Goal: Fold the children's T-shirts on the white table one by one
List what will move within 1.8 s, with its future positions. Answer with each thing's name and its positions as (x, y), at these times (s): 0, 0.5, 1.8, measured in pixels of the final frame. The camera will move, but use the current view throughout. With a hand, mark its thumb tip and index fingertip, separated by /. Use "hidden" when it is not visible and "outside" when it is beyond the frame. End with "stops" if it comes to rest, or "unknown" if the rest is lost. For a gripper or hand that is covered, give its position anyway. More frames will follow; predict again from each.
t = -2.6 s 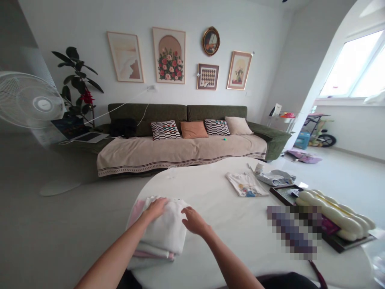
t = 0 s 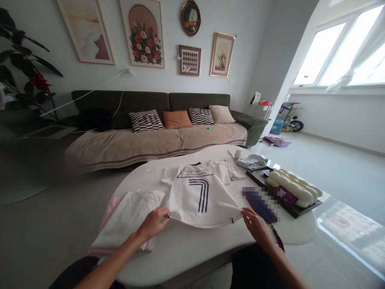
white T-shirt with navy number 7: (199, 195) (199, 200) (200, 210)
left hand: (166, 219)/(168, 220) (169, 230)/(175, 229) (195, 212)/(192, 197)

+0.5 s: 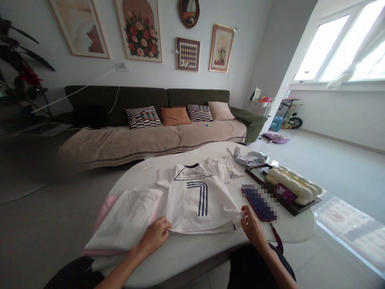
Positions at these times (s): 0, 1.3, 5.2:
white T-shirt with navy number 7: (197, 198) (198, 207) (203, 216)
left hand: (165, 230)/(173, 229) (193, 211)/(190, 196) (190, 185)/(186, 177)

